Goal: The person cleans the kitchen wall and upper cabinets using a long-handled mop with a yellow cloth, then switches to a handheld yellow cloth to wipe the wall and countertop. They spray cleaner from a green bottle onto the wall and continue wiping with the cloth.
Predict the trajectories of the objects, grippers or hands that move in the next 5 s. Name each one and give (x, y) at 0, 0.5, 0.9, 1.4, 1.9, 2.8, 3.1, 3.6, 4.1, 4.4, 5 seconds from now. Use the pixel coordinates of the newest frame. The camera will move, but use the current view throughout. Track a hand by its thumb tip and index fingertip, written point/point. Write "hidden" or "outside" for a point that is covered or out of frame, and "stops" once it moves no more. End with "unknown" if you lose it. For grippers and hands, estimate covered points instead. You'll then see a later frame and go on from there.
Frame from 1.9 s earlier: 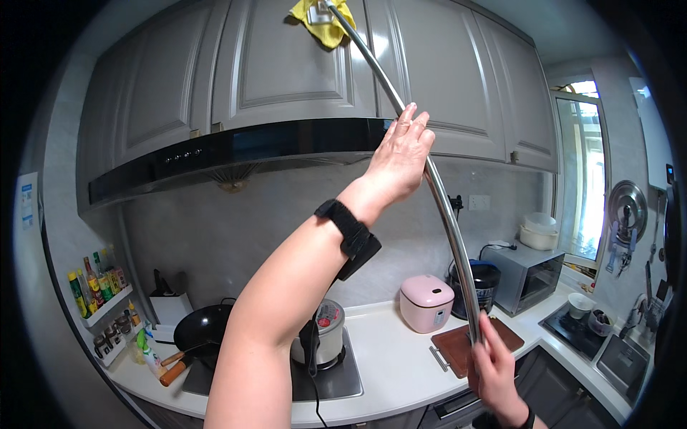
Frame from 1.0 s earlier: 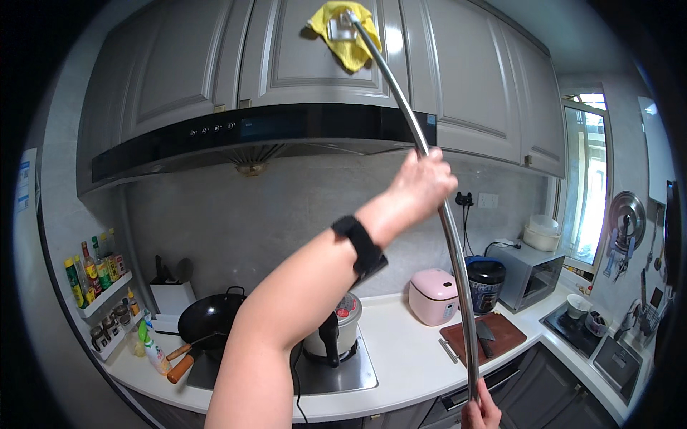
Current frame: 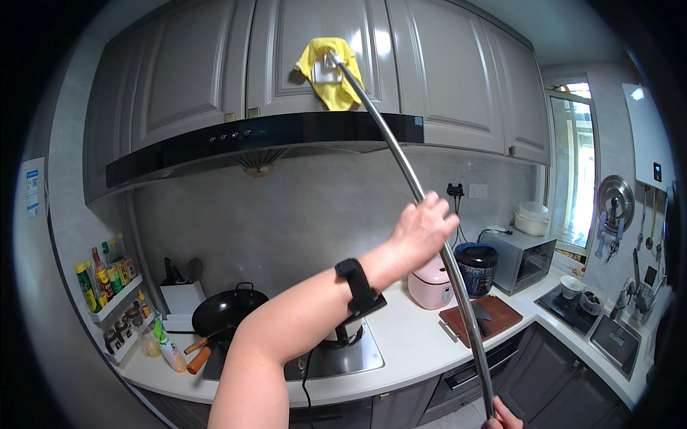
flat mop with long metal handle: (440, 241) (384, 131) (390, 175) (432, 292) (391, 253) (327, 204) (334, 249) (261, 184) (224, 173) (252, 223) (245, 268)
yellow cloth: (331, 71) (295, 5) (299, 21) (328, 79) (287, 61) (233, 54) (238, 82) (179, 48) (156, 56) (160, 84) (155, 96)
left hand: (437, 228)/(446, 224) (380, 134)/(397, 107) (385, 170)/(401, 158) (440, 301)/(449, 299) (384, 233)/(402, 229) (317, 189)/(327, 181) (344, 292)/(342, 292) (270, 191)/(278, 168) (231, 175)/(243, 161) (261, 249)/(265, 246) (254, 314)/(267, 306)
right hand: (490, 419)/(493, 398) (417, 254)/(422, 222) (433, 341)/(439, 312) outside/(492, 421) (438, 420)/(445, 394) (363, 375)/(377, 347) outside/(408, 415) (314, 350)/(326, 318) (271, 321)/(278, 286) (334, 394)/(339, 364) outside/(349, 423)

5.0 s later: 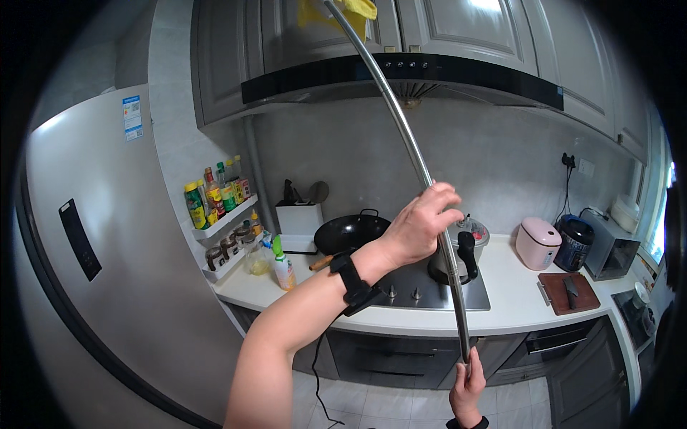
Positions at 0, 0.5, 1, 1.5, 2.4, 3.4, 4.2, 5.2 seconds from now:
flat mop with long metal handle: (427, 182) (369, 235) (306, 342) (285, 345) (260, 343) (271, 340) (262, 311) hidden
yellow cloth: (338, 14) (275, 66) (220, 227) (216, 268) (238, 282) (237, 260) (225, 263) (231, 246)
spray bottle with green trigger head: (282, 267) (282, 267) (282, 267) (282, 267) (278, 267) (399, 215) (413, 169) (528, 189)
left hand: (439, 223)/(459, 215) (347, 175)/(335, 161) (265, 281)/(271, 300) (270, 314)/(268, 333) (266, 328)/(260, 340) (270, 314)/(263, 326) (273, 309)/(270, 324) (275, 303)/(271, 317)
right hand: (462, 365)/(474, 348) (443, 411)/(447, 406) (426, 425)/(425, 416) (312, 331)/(312, 320) (275, 264)/(282, 248) (397, 183)/(404, 178) (413, 143)/(417, 144) (537, 155)/(536, 155)

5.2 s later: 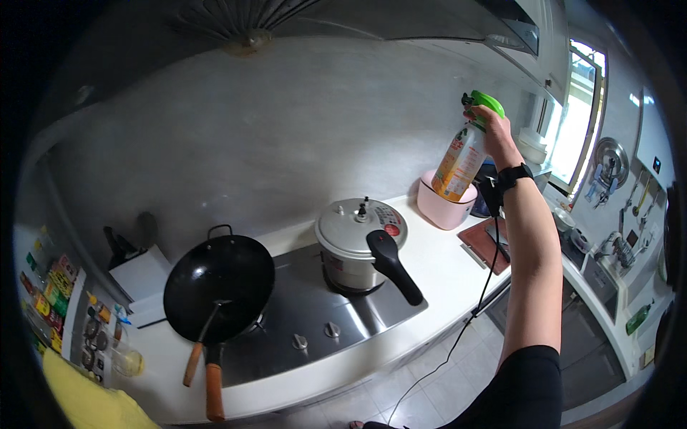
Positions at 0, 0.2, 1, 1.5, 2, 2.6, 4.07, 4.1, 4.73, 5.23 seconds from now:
flat mop with long metal handle: hidden hidden outside outside outside hidden (418, 156) (418, 156) (417, 152) (400, 134)
yellow cloth: (91, 399) (88, 397) hidden hidden hidden hidden (275, 95) (278, 95) (248, 93) (176, 98)
spray bottle with green trigger head: (464, 152) (470, 151) (473, 186) (466, 385) (168, 415) (163, 383) stops
left hand: outside outside outside outside outside outside (371, 127)/(362, 123) (382, 132)/(366, 123) (412, 146)/(405, 146) (324, 110)/(328, 108)
right hand: (476, 105)/(470, 104) (482, 107)/(477, 107) (476, 157)/(468, 149) (461, 384)/(450, 375) (150, 410)/(143, 383) (169, 399)/(167, 366) (549, 274)/(548, 263) (548, 273)/(548, 261) (553, 254)/(552, 235) (523, 211)/(525, 190)

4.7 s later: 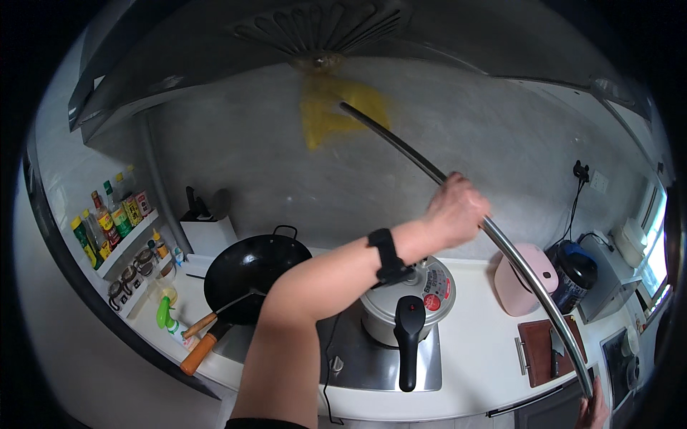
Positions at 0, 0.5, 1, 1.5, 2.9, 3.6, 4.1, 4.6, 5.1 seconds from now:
flat mop with long metal handle: (488, 225) (461, 202) (566, 212) (547, 289) (295, 322) (350, 298) (385, 302) (427, 309) (372, 401)
yellow cloth: (339, 109) (262, 102) (341, 281) (341, 281) (341, 281) (355, 271) (335, 300) (302, 349) (260, 323)
left hand: (483, 216)/(475, 215) (390, 150)/(395, 149) (561, 203)/(554, 203) (541, 284)/(539, 283) (342, 303)/(344, 296) (343, 280)/(344, 280) (333, 268)/(340, 267) (296, 275)/(297, 274) (261, 245)/(262, 250)
right hand: (584, 400)/(596, 379) (575, 344)/(591, 317) unknown

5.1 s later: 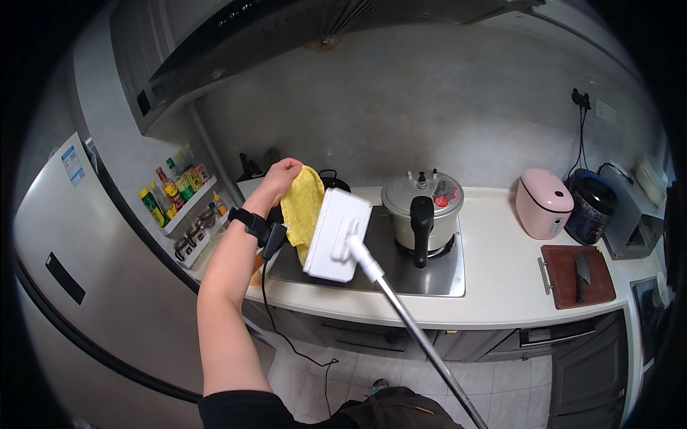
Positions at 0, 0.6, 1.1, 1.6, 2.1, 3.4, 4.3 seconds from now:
flat mop with long metal handle: (406, 316) (401, 314) (411, 301) (438, 202) (436, 168) (380, 176) (347, 157)
yellow cloth: (303, 209) (340, 223) (348, 197) (367, 67) (379, 82) (301, 103) (262, 106)
left hand: (303, 164)/(305, 169) (340, 155)/(339, 155) (359, 141)/(360, 135) (413, 162)/(432, 140) (444, 183)/(442, 181) (372, 158)/(364, 159) (336, 132)/(330, 136)
right hand: outside outside outside (474, 368)/(480, 380) (475, 300)/(482, 287) (481, 305)/(478, 279) (461, 278)/(458, 250)

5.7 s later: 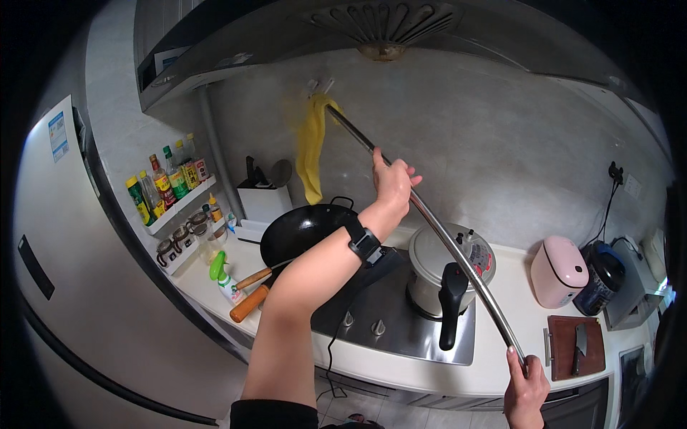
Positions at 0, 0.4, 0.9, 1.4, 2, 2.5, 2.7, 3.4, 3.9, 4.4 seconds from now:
flat mop with long metal handle: (427, 214) (431, 208) (457, 254) (423, 278) (397, 280) (411, 281) (403, 300) (427, 331) (534, 303) (565, 278)
yellow cloth: (312, 145) (317, 230) (317, 230) (347, 246) (347, 246) (316, 210) (314, 211) (427, 234) (564, 190) (619, 177)
left hand: (401, 166)/(379, 150) (416, 169)/(413, 169) (461, 312)/(461, 312) (344, 241)/(338, 241) (340, 234)/(334, 238) (312, 164)/(315, 163) (314, 139)/(316, 137) (433, 170)/(437, 162) (544, 258)/(550, 220) (570, 244)/(563, 252)
right hand: (517, 368)/(514, 354) (500, 393)/(506, 373) (488, 411)/(492, 414) outside outside outside outside outside outside (538, 395)/(548, 385)

